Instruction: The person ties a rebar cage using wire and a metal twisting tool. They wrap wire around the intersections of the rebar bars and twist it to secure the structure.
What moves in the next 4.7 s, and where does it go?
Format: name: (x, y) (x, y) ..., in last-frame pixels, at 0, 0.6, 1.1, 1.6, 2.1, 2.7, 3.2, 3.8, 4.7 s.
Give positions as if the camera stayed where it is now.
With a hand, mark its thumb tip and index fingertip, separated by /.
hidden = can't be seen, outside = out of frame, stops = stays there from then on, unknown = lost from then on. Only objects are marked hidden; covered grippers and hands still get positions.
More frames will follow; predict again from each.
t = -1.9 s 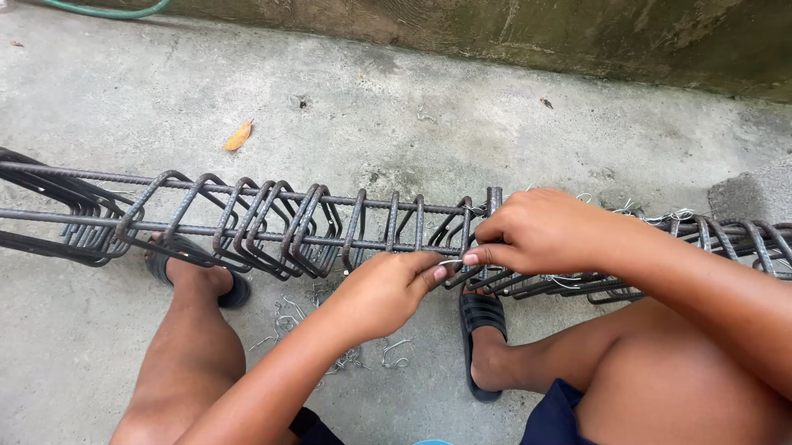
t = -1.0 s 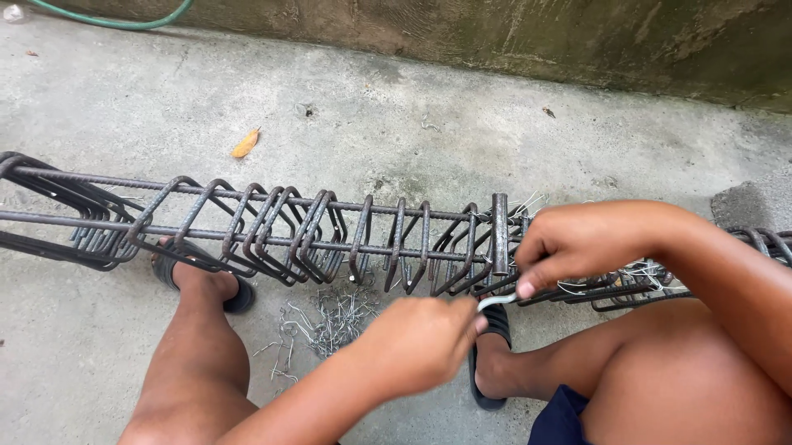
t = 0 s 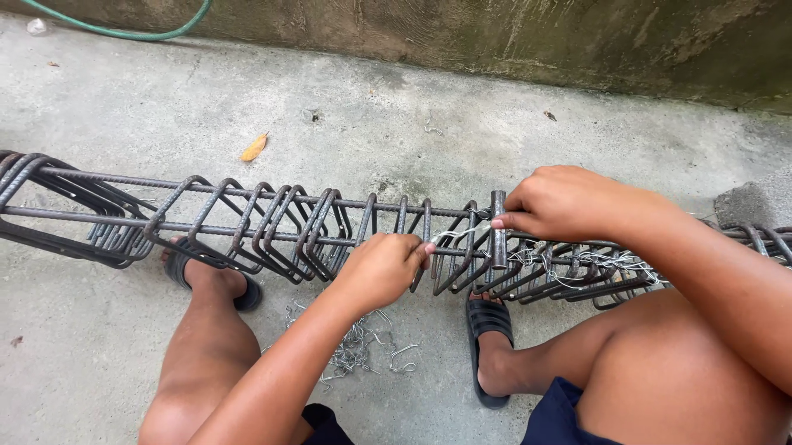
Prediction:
piece of silver tie wire: (462, 232) (463, 235) (476, 257) (481, 264) (488, 268) (490, 262) (493, 267) (481, 239) (423, 308)
left hand: (428, 247)/(419, 276) (423, 252)/(425, 247) (430, 284)/(435, 286) (436, 284)/(432, 285) (451, 289)/(447, 302) (441, 288)/(454, 299) (445, 303)/(457, 321) (433, 250)/(435, 257) (428, 333)/(437, 342)
right hand: (504, 220)/(530, 231) (512, 224)/(517, 239) (522, 237)/(531, 260) (529, 248)/(539, 269) (532, 254)/(536, 260) (536, 239)/(539, 258) (544, 236)/(546, 256) (534, 224)/(546, 239) (563, 221)/(574, 218)

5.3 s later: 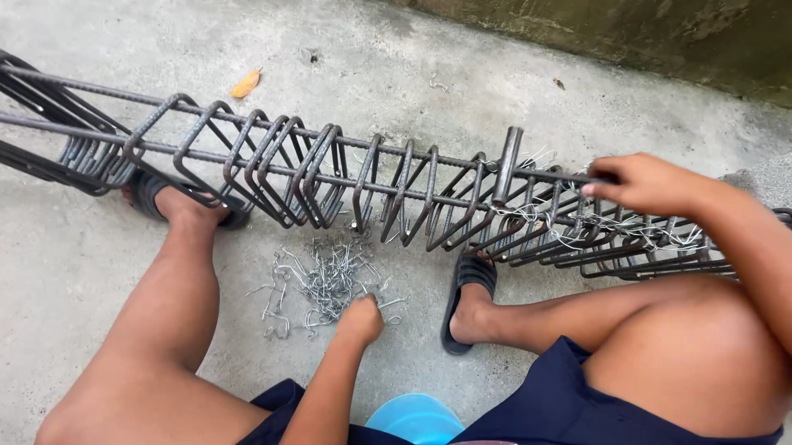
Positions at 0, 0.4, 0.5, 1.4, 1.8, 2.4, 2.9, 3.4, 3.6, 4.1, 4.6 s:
piece of silver tie wire: (369, 289) (366, 296) (371, 302) (346, 284) (382, 289) (397, 320) (373, 322) (333, 275) (337, 281) (352, 269) (402, 288)
T-shaped metal socket tool: (535, 174) (532, 173) (469, 253) (432, 303) (434, 304) (441, 306) (442, 307) (446, 309) (442, 309) (442, 310) (442, 299)
left hand: (368, 314)/(370, 310) (376, 308)/(374, 312) (377, 315)/(376, 319) (342, 297)/(343, 301) (377, 305)/(381, 315) (387, 336)/(384, 341) (360, 332)/(359, 339) (334, 283)/(337, 290) (340, 290)/(344, 300) (349, 285)/(344, 300) (393, 302)/(393, 310)
right hand: (588, 189)/(597, 192) (599, 237)/(596, 236) (530, 309)/(527, 317) (479, 330)/(482, 331) (465, 333)/(472, 333) (471, 330)/(482, 338) (473, 333)/(484, 337) (472, 336)/(486, 341) (470, 337)/(485, 341) (467, 337)/(482, 340) (475, 326)/(483, 333)

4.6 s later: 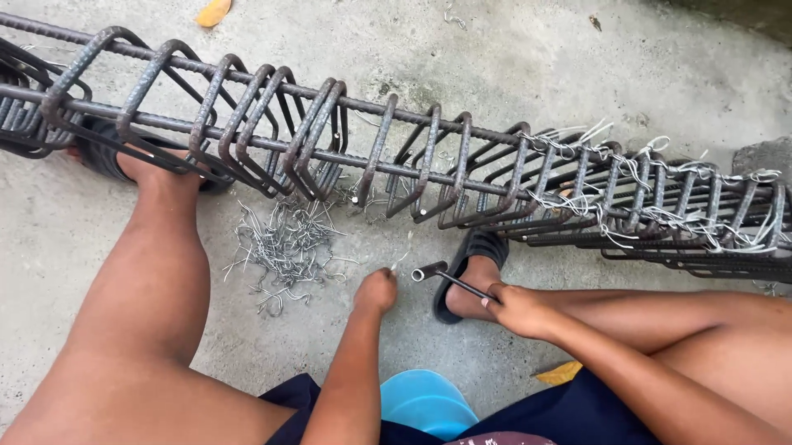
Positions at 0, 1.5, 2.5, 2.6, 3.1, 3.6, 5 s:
piece of silver tie wire: (401, 257) (384, 259) (383, 264) (385, 256) (370, 262) (381, 256) (384, 256)
T-shaped metal socket tool: (459, 283) (403, 275) (403, 261) (412, 256) (421, 253) (415, 253) (411, 251)
left hand: (392, 273)/(392, 280) (374, 276)/(374, 291) (374, 279)/(371, 296) (373, 274)/(372, 293) (364, 268)/(372, 276) (372, 276)/(380, 286) (370, 279)/(372, 282)
right hand: (487, 304)/(493, 309) (417, 293)/(429, 305) (414, 283)/(424, 297) (418, 278)/(426, 295) (427, 274)/(429, 289) stops

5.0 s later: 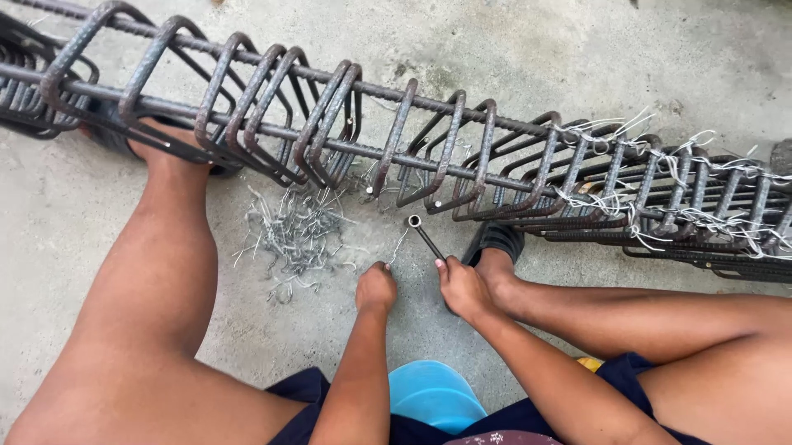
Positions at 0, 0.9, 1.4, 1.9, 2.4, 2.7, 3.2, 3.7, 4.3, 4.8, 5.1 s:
piece of silver tie wire: (400, 245) (396, 251) (398, 255) (401, 247) (396, 245) (378, 247) (379, 238) (486, 252) (550, 220) (615, 220) (502, 192)
T-shaped metal socket tool: (428, 241) (425, 257) (420, 264) (415, 272) (420, 263) (433, 250) (426, 284) (433, 297) stops
left hand: (385, 268)/(386, 270) (387, 268)/(388, 272) (386, 273)/(387, 276) (387, 270)/(386, 274) (383, 270)/(385, 274) (378, 270)/(374, 287) (375, 264)/(384, 263) (464, 286)/(474, 299) (536, 245)/(540, 270) (616, 250)/(616, 278) (479, 199)/(506, 227)
right hand: (440, 264)/(446, 278) (436, 281)/(443, 293) (435, 284)/(445, 296) (432, 292)/(441, 303) (434, 286)/(441, 296) (441, 271)/(443, 284) (416, 277)/(421, 278) (573, 208)/(563, 195) (506, 151)/(510, 166) (507, 165)/(462, 195) (528, 119)/(475, 167)

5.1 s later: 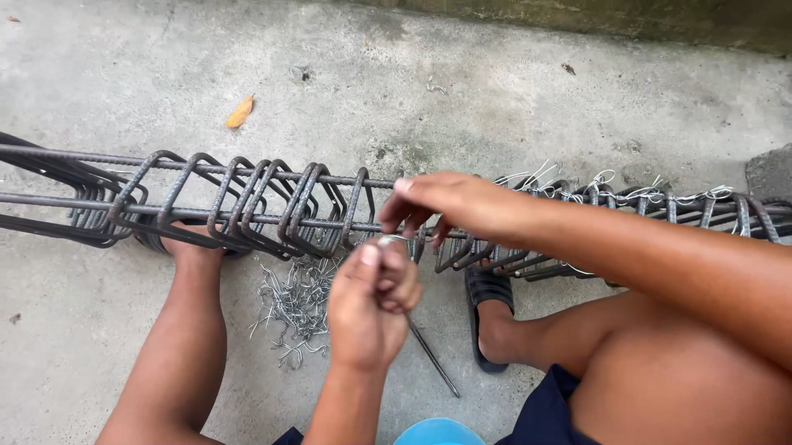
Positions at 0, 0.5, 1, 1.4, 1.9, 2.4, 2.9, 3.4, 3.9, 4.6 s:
piece of silver tie wire: (389, 240) (417, 254) (440, 160) (328, 146) (312, 173) (297, 196) (299, 200) (292, 205) (292, 206) (287, 211)
thin dark nail: hidden hidden hidden (319, 122) (298, 131) (277, 147) (285, 151) (281, 155) (284, 154) (275, 155)
rectangular rebar stirrup: (462, 222) (462, 222) (462, 222) (444, 215) (441, 221) (466, 227) (456, 221) (458, 222) (428, 223) (465, 225)
left hand: (373, 247)/(395, 266) (381, 280)/(380, 247) (418, 164)/(429, 161) (304, 137)/(300, 137) (281, 155)/(279, 152) (268, 176)/(259, 175) (272, 181)/(264, 176) (267, 186)/(261, 179) (269, 187)/(265, 181) (257, 189)/(254, 186)
right hand: (403, 183)/(385, 221) (456, 216)/(465, 242) (467, 131)/(452, 169) (421, 244)/(407, 168) (424, 238)/(417, 165) (463, 257)/(451, 166) (447, 250)/(466, 185) (448, 250)/(450, 173) (409, 251)/(412, 169) (453, 175)/(469, 126)

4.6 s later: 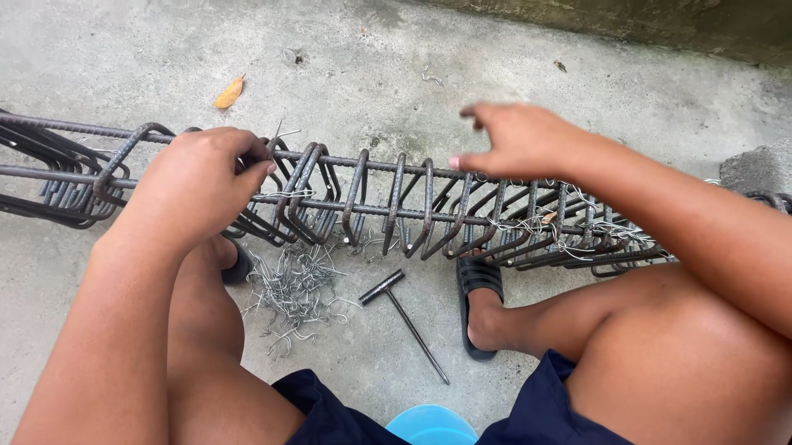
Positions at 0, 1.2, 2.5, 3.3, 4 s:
piece of silver tie wire: (287, 193) (292, 196) (461, 188) (470, 169) (468, 168)
left hand: (257, 169)/(253, 167) (263, 171)/(256, 169) (436, 175)/(439, 179) (451, 191)/(448, 189) (449, 191)/(443, 194)
right hand: (453, 160)/(467, 112) (461, 241)/(451, 166) (510, 143)/(510, 117) (536, 144)/(537, 141) (473, 248)/(484, 238)

